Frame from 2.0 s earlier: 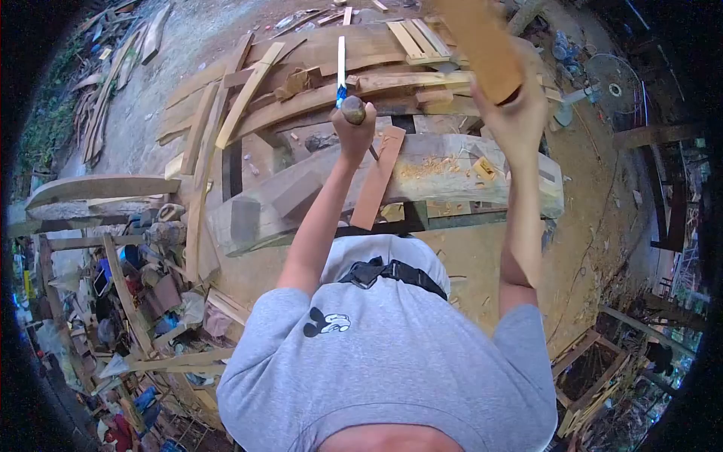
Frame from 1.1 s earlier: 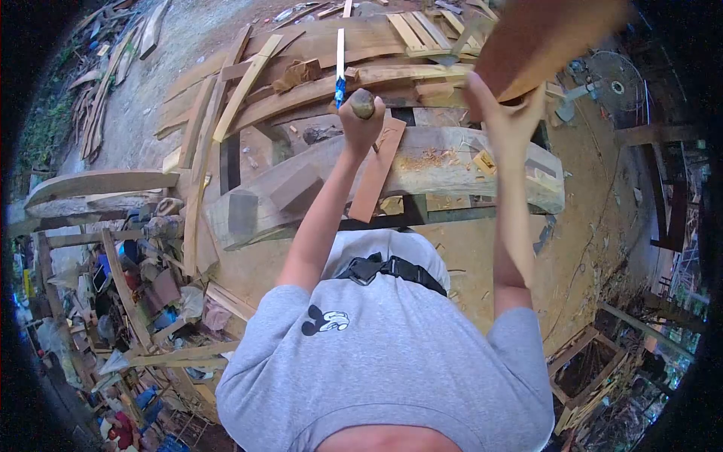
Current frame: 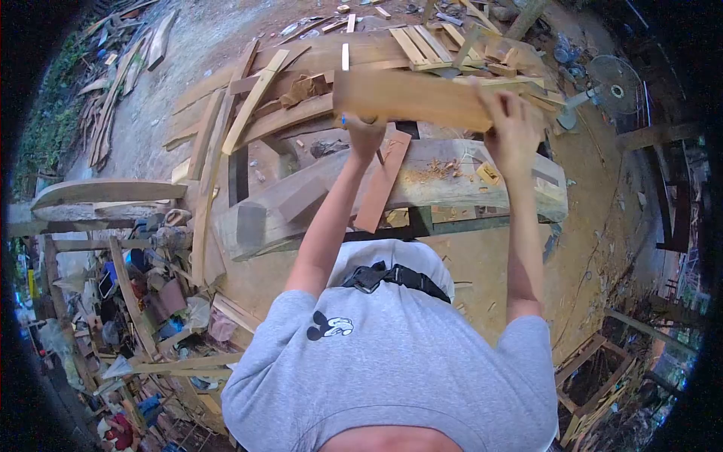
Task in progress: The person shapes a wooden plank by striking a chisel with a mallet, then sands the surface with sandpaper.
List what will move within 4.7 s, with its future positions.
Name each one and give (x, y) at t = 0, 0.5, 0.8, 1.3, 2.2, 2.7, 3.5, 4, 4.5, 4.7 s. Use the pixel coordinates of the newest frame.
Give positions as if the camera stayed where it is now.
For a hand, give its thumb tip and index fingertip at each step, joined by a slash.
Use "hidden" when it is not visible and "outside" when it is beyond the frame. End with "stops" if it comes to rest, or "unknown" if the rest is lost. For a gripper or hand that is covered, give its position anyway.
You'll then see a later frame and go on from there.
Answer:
chisel with wooden handle: (371, 133) (378, 128) (380, 132) (380, 129) (354, 122) (336, 138) (358, 136) (348, 144) (355, 141) (355, 141)
thick reddish wooden block (mallet): (429, 101) (445, 64) (426, 102) (434, 77) (409, 162) (409, 160) (455, 152) (458, 167) stops
left hand: (383, 107)/(376, 117) (392, 110)/(386, 119) (391, 108)/(386, 117) (391, 110)/(386, 118) (351, 93)/(346, 101) (312, 110)/(310, 121) (353, 102)/(347, 117) (338, 108)/(334, 123) (342, 106)/(343, 119) (342, 103)/(343, 114)
right hand: (499, 128)/(493, 85) (508, 114)/(509, 64) (495, 125)/(486, 83) (474, 130)/(483, 93) (406, 200)/(431, 182) (407, 201)/(430, 183) (452, 186)/(470, 175) (361, 218)/(348, 200) (371, 216)/(357, 196) (356, 210)/(356, 180)

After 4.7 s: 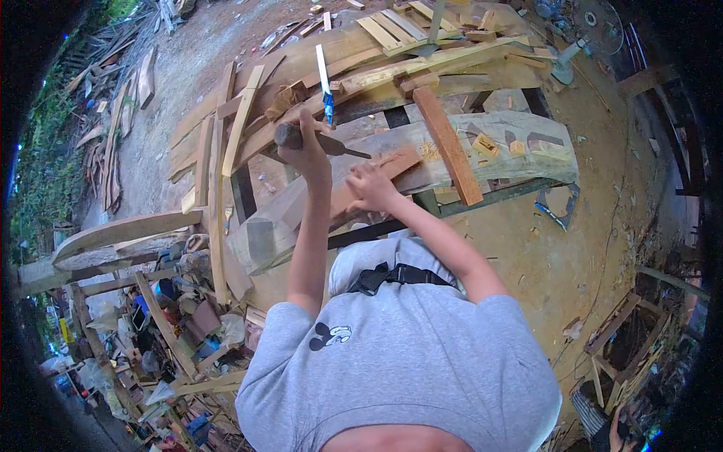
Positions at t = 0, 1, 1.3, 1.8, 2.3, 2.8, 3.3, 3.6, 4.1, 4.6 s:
chisel with wooden handle: (325, 145) (351, 154) (353, 155) (356, 162) stops
thick reddish wooden block (mallet): (448, 145) (448, 145) (448, 145) (448, 145) (448, 145) (437, 126) (336, 103) (422, 45) (334, 94) (385, 112)
short flat reddish-brown plank: (374, 181) (369, 161) (369, 162) (366, 161) (365, 162) (360, 158) stops
left hand: (303, 112)/(308, 122) (334, 123)/(336, 139) (333, 124)/(338, 137) (334, 132)/(336, 146) (336, 132)/(339, 148) (344, 136)/(349, 149) (351, 133)/(354, 147) (347, 138)/(351, 152) (345, 136)/(350, 149) (352, 135)/(353, 149)
right hand: (355, 207)/(348, 178) (400, 195)/(406, 172) (400, 196)/(406, 172) (400, 195)/(406, 172) (399, 195)/(406, 171) (440, 150)/(460, 138) (389, 103)/(364, 67) (392, 38)/outside (389, 109)/(363, 72) (418, 110)/(383, 88)

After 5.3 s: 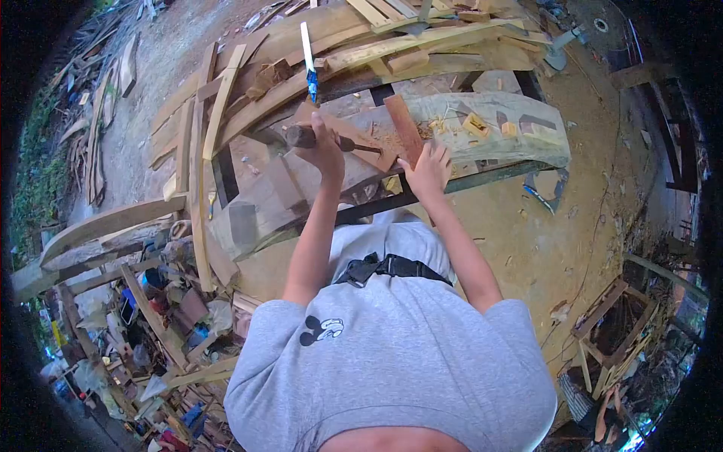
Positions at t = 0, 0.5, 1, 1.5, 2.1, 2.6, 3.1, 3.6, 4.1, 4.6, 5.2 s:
chisel with wooden handle: (338, 142) (322, 154) (319, 144) (329, 146) (335, 150) (357, 133) (411, 113) (431, 101) (407, 99) (323, 127) (301, 110)
short flat reddish-brown plank: (347, 137) (347, 137) (347, 137) (347, 137) (347, 137) (347, 137) (346, 137) (336, 129) (373, 156) stops
left hand: (317, 115)/(318, 127) (277, 140)/(287, 150) (284, 121)/(293, 134) (301, 119)/(306, 133) (313, 123)/(316, 136) (365, 116)/(353, 118) (359, 152)/(361, 133) (361, 115)/(342, 111) (357, 139)/(339, 136) (336, 103)/(332, 113) (282, 85)/(289, 101)
right hand: (403, 162)/(427, 137) (383, 163)/(390, 143) (386, 148)/(391, 147) (399, 145)/(399, 137) (383, 156)/(384, 150) (358, 159)/(357, 133) (403, 100)/(407, 101) (430, 85)/(429, 89) (397, 85)/(403, 87) (343, 154)/(340, 120) (366, 188)/(374, 146)

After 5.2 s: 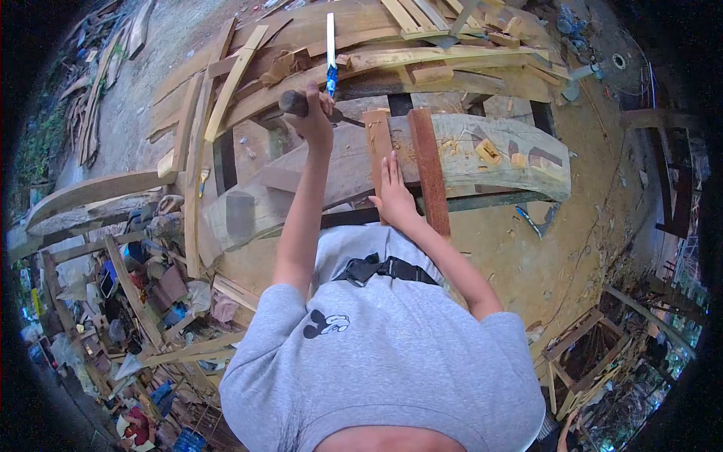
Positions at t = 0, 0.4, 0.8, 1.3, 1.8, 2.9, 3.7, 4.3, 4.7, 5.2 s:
chisel with wooden handle: (327, 113) (329, 110) (338, 113) (338, 117) (337, 119) (335, 116) (339, 119) (341, 116) (343, 113) (334, 119)
thick reddish wooden block (mallet): (430, 171) (430, 171) (430, 171) (430, 171) (430, 171) (430, 171) (435, 153) (374, 48) (365, 36) (405, 44)
left hand: (311, 83)/(315, 101) (310, 81)/(314, 97) (334, 84)/(335, 97) (337, 90)/(336, 103) (334, 89)/(336, 104) (330, 86)/(333, 102) (335, 90)/(340, 109) (343, 86)/(346, 99) (339, 84)/(342, 99) (325, 91)/(331, 105)

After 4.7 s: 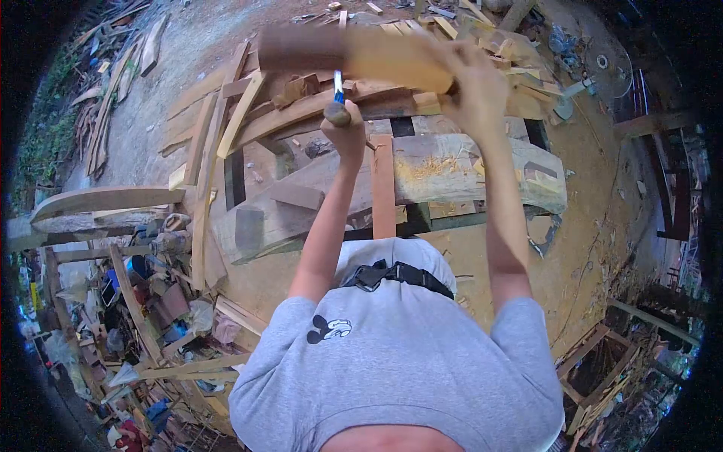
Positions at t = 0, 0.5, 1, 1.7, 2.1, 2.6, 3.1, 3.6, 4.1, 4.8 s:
chisel with wooden handle: (351, 129) (344, 135) (322, 150) (315, 145) (320, 141) (316, 142) stops
thick reddish wooden block (mallet): (373, 56) (405, 64) (406, 180) (413, 170) stops
left hand: (348, 102)/(351, 117) (336, 109)/(341, 122) (292, 134)/(298, 147) (286, 122)/(295, 139) (311, 114)/(309, 130) (313, 115)/(307, 133) (303, 116)/(301, 132) (308, 112)/(307, 130) (314, 108)/(313, 127) (305, 113)/(304, 129)
right hand: (446, 89)/(430, 44) (434, 122)/(445, 75) (396, 203)/(421, 189) (380, 194)/(401, 170) (384, 197)/(387, 174) stops

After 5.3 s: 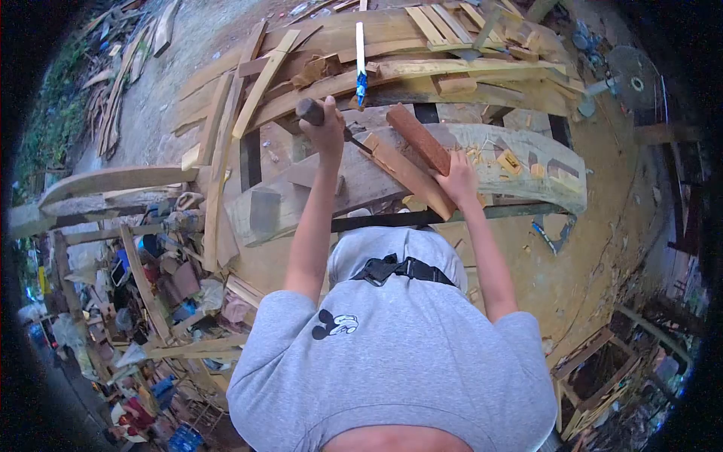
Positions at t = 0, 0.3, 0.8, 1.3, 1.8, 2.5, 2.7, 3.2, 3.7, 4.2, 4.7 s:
chisel with wooden handle: (337, 129) (336, 124) (339, 131) (331, 131) (328, 143) (318, 135) (318, 135) (331, 139) (270, 179) (259, 182) (269, 168)
thick reddish wooden block (mallet): (432, 149) (430, 25) outside (450, 103) (414, 160) (453, 154) stops
short flat reddish-brown plank: (410, 175) (410, 175) (410, 175) (410, 175) (410, 175) (413, 165) (411, 164) (386, 187) (376, 186) (373, 184) (381, 185)
left hand: (330, 99)/(329, 110) (332, 97)/(334, 111) (340, 102)/(338, 112) (328, 101)/(329, 115) (285, 129)/(297, 140) (290, 112)/(296, 129) (293, 110)/(299, 128) (310, 111)/(315, 129) (229, 170)/(244, 185) (216, 175)/(229, 186) (224, 159)/(237, 170)
right hand: (435, 174)/(450, 153) (450, 72)/(464, 44) (380, 34)/outside (428, 141)/(453, 108) (417, 190)/(433, 167) (411, 177)/(423, 149) (396, 180)/(414, 156) (388, 181)/(414, 153) (346, 158)/(352, 145) (336, 155)/(351, 142) (392, 201)/(405, 189)

